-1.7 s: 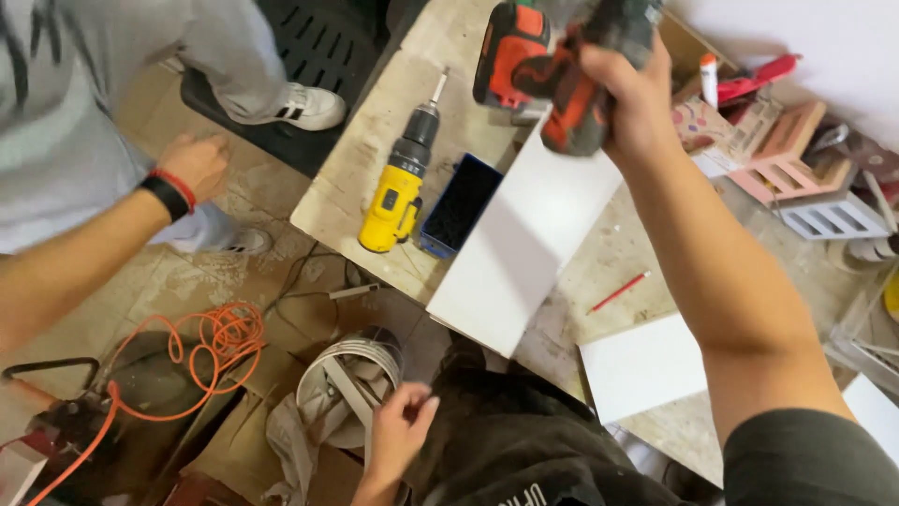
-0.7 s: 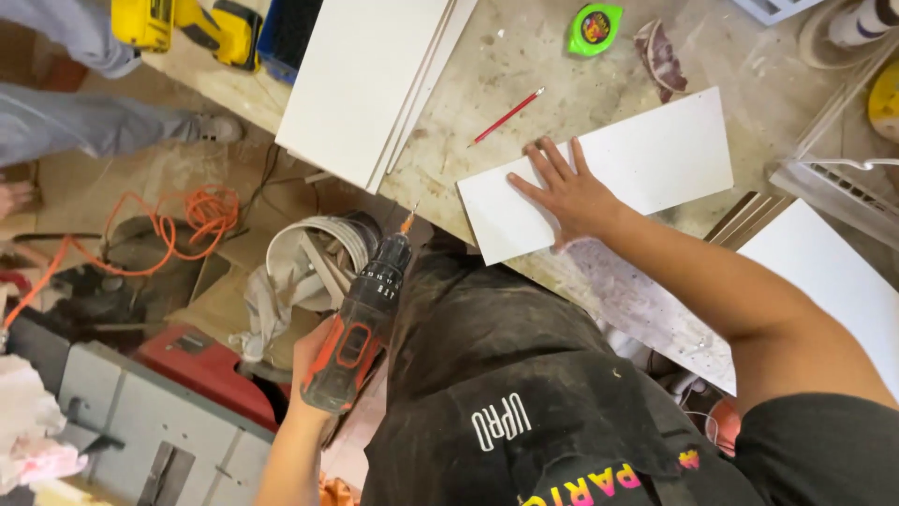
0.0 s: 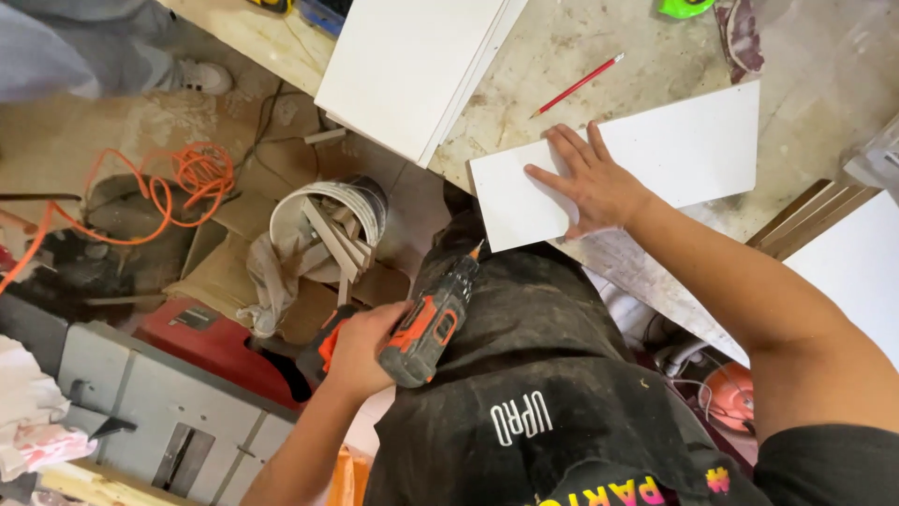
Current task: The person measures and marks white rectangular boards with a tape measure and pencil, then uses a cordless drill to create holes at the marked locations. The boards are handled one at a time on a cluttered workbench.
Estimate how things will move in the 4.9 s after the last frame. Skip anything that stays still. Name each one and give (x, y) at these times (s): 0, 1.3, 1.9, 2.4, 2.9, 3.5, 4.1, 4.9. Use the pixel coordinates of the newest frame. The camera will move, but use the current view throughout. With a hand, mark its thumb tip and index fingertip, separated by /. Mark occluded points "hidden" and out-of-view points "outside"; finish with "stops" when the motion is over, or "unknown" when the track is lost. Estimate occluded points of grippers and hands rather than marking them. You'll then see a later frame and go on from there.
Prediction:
orange and black cordless drill: (421, 326) (476, 321) (476, 317) (478, 315) (480, 315) (479, 315) (480, 302) (485, 299)
white rectangular board: (618, 166) (628, 157) (631, 157) (631, 156) (632, 154) (631, 154) (630, 154) (637, 150)
left hand: (433, 350)/(422, 307) (469, 337)/(467, 331) (470, 333)/(468, 319) (468, 331)/(468, 324) (469, 331)/(469, 324) (469, 332)/(472, 313) (474, 322)/(464, 316) (479, 309)/(476, 317)
right hand: (561, 238)/(522, 165) (538, 186)/(530, 135) stops

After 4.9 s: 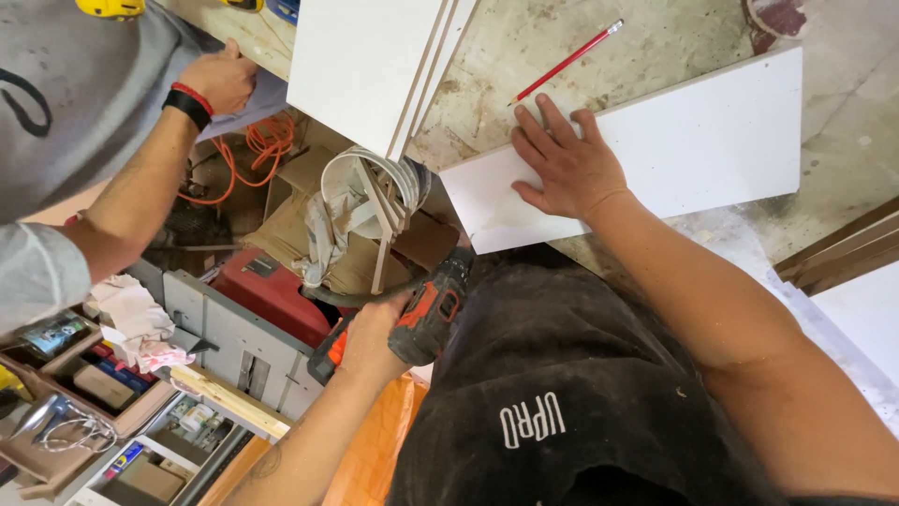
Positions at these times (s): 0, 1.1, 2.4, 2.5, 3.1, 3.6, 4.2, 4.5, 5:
orange and black cordless drill: (428, 312) (428, 307) (435, 300) (435, 301) (433, 299) (401, 352) (426, 320) (426, 316) (429, 310)
white rectangular board: (628, 153) (629, 150) (631, 150) (629, 150) (627, 150) (612, 159) (611, 172) (614, 170) (617, 165)
left hand: (419, 322)/(417, 328) (430, 318)/(423, 309) (437, 317)/(428, 309) (441, 319)/(430, 302) (437, 324)/(427, 302) (402, 372)/(392, 368) (431, 344)/(417, 314) (431, 336)/(418, 310) (429, 331)/(417, 307)
right hand: (514, 186)/(515, 130) (514, 183)/(518, 135) (512, 186)/(518, 132) (513, 187)/(517, 133) (511, 185)/(515, 132) (509, 209)/(510, 155) (512, 221)/(505, 169) stops

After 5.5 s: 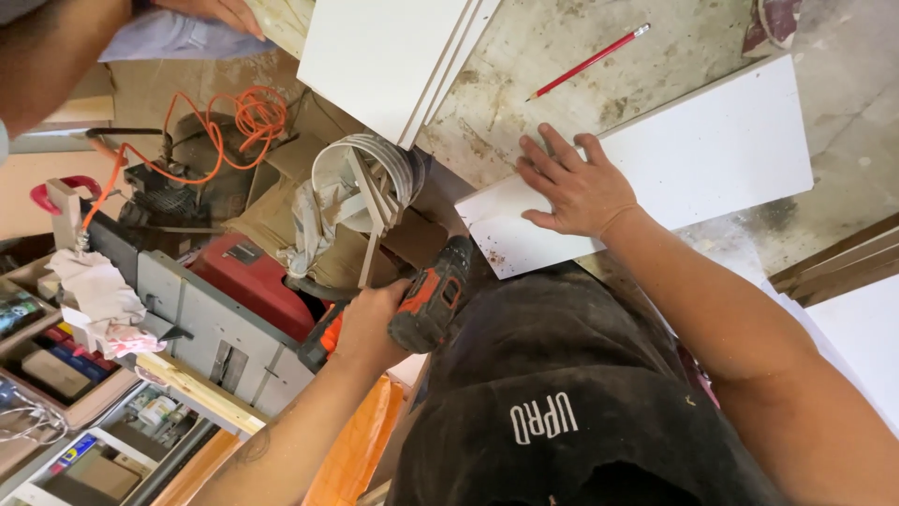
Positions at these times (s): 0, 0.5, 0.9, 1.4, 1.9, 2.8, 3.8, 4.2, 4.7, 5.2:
orange and black cordless drill: (428, 301) (430, 302) (432, 290) (432, 288) (431, 278) (382, 335) (367, 343) (368, 342) (378, 351) (403, 342)
white rectangular board: (638, 166) (644, 163) (648, 159) (645, 159) (644, 155) (633, 171) (686, 155) (662, 184) (628, 165) (604, 183)
left hand: (423, 326)/(415, 296) (425, 318)/(420, 297) (430, 310)/(421, 296) (435, 311)/(422, 288) (437, 309)/(423, 281) (391, 369)/(380, 344) (385, 370)/(382, 354) (380, 368)/(373, 375) (391, 380)/(382, 370) (410, 376)/(402, 341)
right hand: (519, 215)/(520, 164) (522, 211)/(519, 160) (522, 210)/(519, 160) (521, 212)/(519, 161) (523, 209)/(516, 160) (524, 222)/(524, 170) (780, 98)/(821, 50) (808, 192)/(798, 172) (736, 171)/(738, 169) (594, 169)/(613, 150)

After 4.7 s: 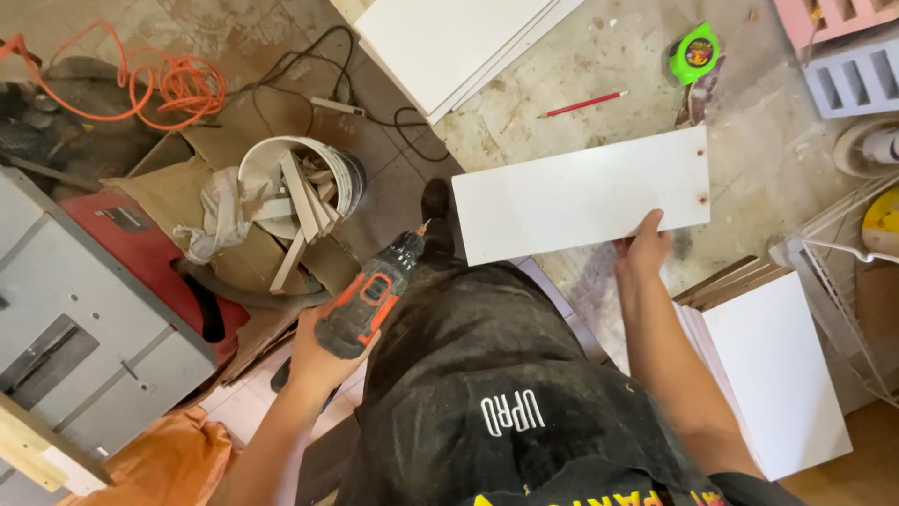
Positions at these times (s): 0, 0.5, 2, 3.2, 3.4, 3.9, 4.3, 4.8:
orange and black cordless drill: (368, 298) (400, 291) (428, 265) (431, 270) (432, 267) (434, 259) stops
white rectangular board: (583, 197) (580, 194) (596, 183) (595, 184) (596, 183) (602, 181) (607, 178) (609, 178)
left hand: (377, 331)/(367, 321) (405, 324)/(393, 293) (431, 291)/(414, 261) (433, 295)/(416, 261) (433, 287)/(420, 260) (433, 279)/(416, 257) (434, 281)/(414, 257) (432, 272)/(416, 255)
right hand: (662, 208)/(656, 213) (574, 182)/(591, 169) (515, 186)/(520, 144) (504, 193)/(509, 150) (505, 193)/(509, 151) (508, 188)/(514, 145) stops

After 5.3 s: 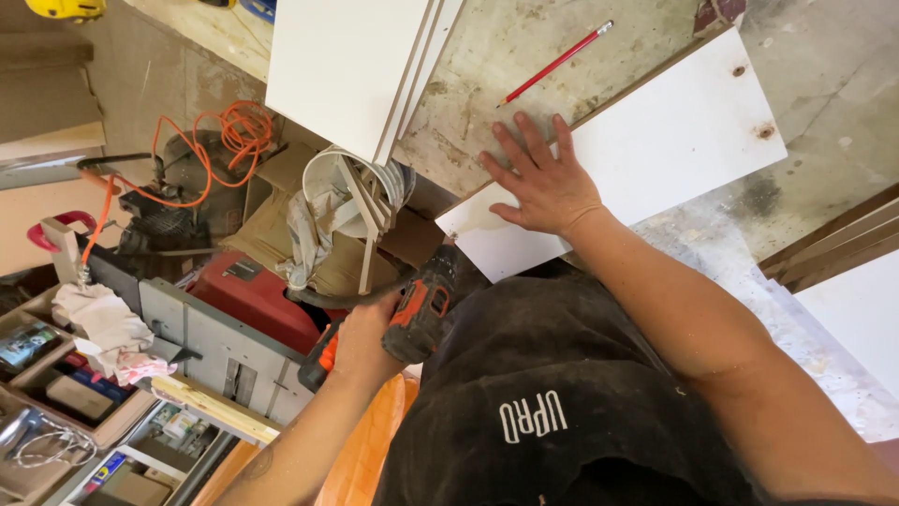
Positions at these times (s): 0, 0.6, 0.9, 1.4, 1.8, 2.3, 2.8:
orange and black cordless drill: (419, 309) (426, 299) (421, 302) (422, 302) (422, 317) (451, 362) (456, 362)
left hand: (417, 330)/(408, 311) (427, 326)/(414, 304) (429, 327)/(416, 307) (431, 326)/(415, 300) (429, 354)/(409, 318) (440, 383)/(442, 366) (447, 381)/(448, 359)

